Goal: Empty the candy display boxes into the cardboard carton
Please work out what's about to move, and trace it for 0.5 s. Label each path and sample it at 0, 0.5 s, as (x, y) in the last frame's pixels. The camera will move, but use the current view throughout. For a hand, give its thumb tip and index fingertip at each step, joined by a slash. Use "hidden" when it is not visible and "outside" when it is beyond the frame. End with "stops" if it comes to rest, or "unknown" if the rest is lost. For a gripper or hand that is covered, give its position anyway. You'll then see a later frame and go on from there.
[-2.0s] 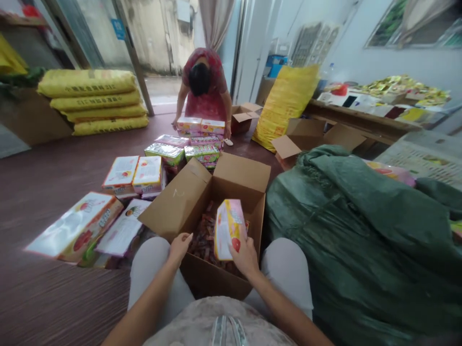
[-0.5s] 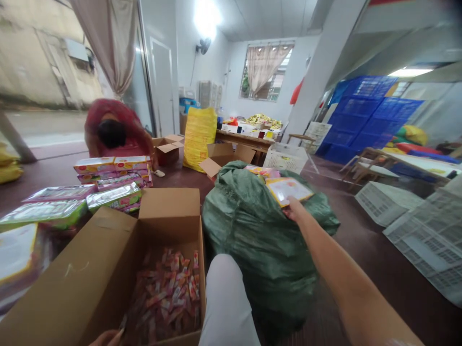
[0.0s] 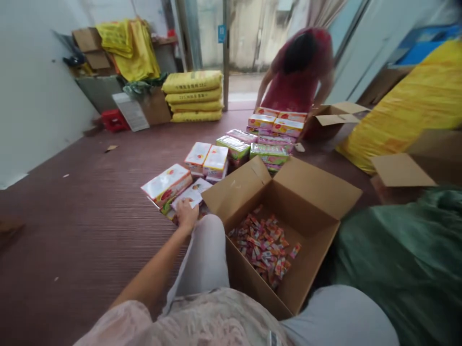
left hand: (200, 204)/(196, 201) (199, 213)/(188, 201)

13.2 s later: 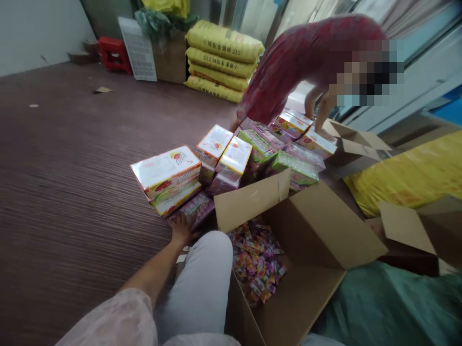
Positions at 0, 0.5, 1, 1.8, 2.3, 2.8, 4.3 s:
purple passion fruit candy box: (193, 210) (194, 212) (179, 234) outside (320, 286) (304, 265) (319, 262)
left hand: (200, 230)/(193, 214) (195, 227)/(192, 211) (169, 238)/(165, 221) unknown

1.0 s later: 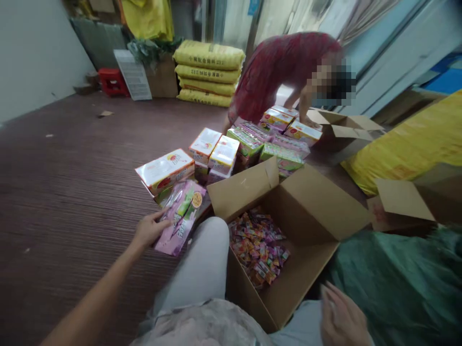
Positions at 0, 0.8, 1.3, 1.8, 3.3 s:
purple passion fruit candy box: (181, 217) (293, 272) (290, 233) (291, 232) (294, 220)
right hand: (318, 297)/(316, 286) (310, 255)/(311, 271) (319, 209)/(316, 210) unknown

